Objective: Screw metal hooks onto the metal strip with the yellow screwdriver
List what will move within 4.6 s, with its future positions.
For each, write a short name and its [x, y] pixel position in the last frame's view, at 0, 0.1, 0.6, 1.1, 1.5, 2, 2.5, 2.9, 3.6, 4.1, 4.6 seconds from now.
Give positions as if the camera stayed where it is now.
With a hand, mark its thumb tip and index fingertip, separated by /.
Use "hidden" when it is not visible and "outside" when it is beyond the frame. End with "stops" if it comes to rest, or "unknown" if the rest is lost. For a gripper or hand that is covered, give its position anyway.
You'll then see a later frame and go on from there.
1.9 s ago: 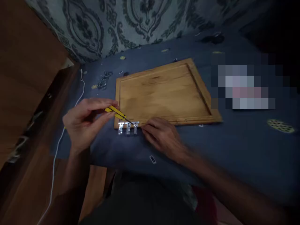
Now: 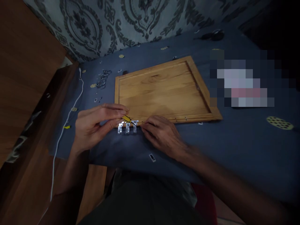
left hand: [123, 121]/[127, 115] [123, 120]/[127, 115] [125, 119]/[129, 113] [125, 120]/[130, 117] [124, 120]/[129, 116] [124, 120]/[130, 117] [126, 121]/[128, 115] [125, 120]/[129, 114] [129, 115]/[129, 114] [128, 115]/[128, 114] [125, 117]/[125, 116]

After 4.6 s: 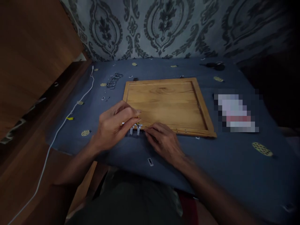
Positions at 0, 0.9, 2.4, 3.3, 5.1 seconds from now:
yellow-handled screwdriver: [133, 116] [126, 112] [157, 108] stops
left hand: [139, 118]/[140, 118] [123, 108]/[123, 103] [103, 92]/[100, 89] [112, 99]/[110, 96] [114, 99]/[112, 96]
right hand: [147, 132]/[142, 132] [150, 130]/[143, 129] [163, 115]/[159, 113] [155, 120]/[154, 118] unknown

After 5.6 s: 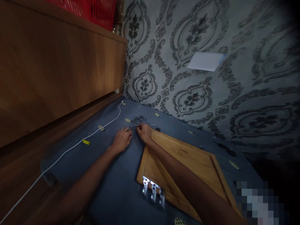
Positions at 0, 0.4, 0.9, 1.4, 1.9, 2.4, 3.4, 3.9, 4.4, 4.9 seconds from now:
silver metal hook: [134, 127] [134, 126] [137, 126] [143, 134] [152, 147] [157, 156] [184, 205] [181, 205] [187, 207] [180, 205]

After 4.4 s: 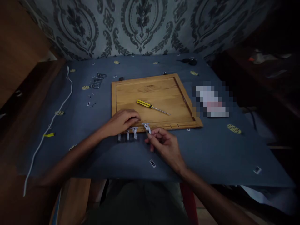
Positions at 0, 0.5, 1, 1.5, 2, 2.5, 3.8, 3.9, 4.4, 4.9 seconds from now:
silver metal hook: [148, 128] [144, 130] [143, 132] stops
left hand: [137, 118]/[139, 121] [136, 121]/[139, 123] [139, 124]/[138, 128] [139, 123]/[138, 129] [139, 123]/[138, 129] [141, 132]/[138, 130] [142, 138]/[137, 131] stops
right hand: [145, 133]/[150, 137] [143, 137]/[145, 140] [143, 139]/[146, 141] [141, 139]/[145, 142] [139, 139]/[143, 142] [139, 139]/[144, 142] [146, 135]/[146, 140] [150, 135]/[147, 136] [150, 136]/[141, 130] [150, 135]/[141, 130]

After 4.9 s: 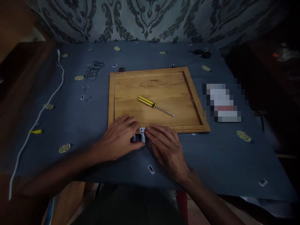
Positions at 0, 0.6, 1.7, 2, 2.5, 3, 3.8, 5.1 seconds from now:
yellow-handled screwdriver: [154, 106] [154, 106] [154, 106] [154, 106] [154, 106] [154, 106] [154, 106] [179, 128]
right hand: [151, 140]/[140, 133] [150, 140]/[138, 132] [149, 142]/[137, 133] [149, 141]/[138, 135] [149, 142]/[139, 136] [148, 141]/[140, 137] [151, 141]/[142, 134] [169, 119]/[172, 123]

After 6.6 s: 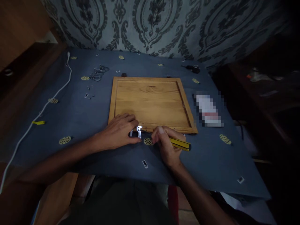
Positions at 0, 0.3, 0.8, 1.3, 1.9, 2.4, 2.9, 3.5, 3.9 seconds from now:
left hand: [139, 139]/[134, 130] [141, 136]/[136, 128] [102, 93]/[103, 97] [87, 100]/[85, 95] [93, 103]/[89, 97] [92, 97]/[89, 96] [133, 108]/[129, 110] [125, 113]/[126, 115] [136, 145]/[131, 125]

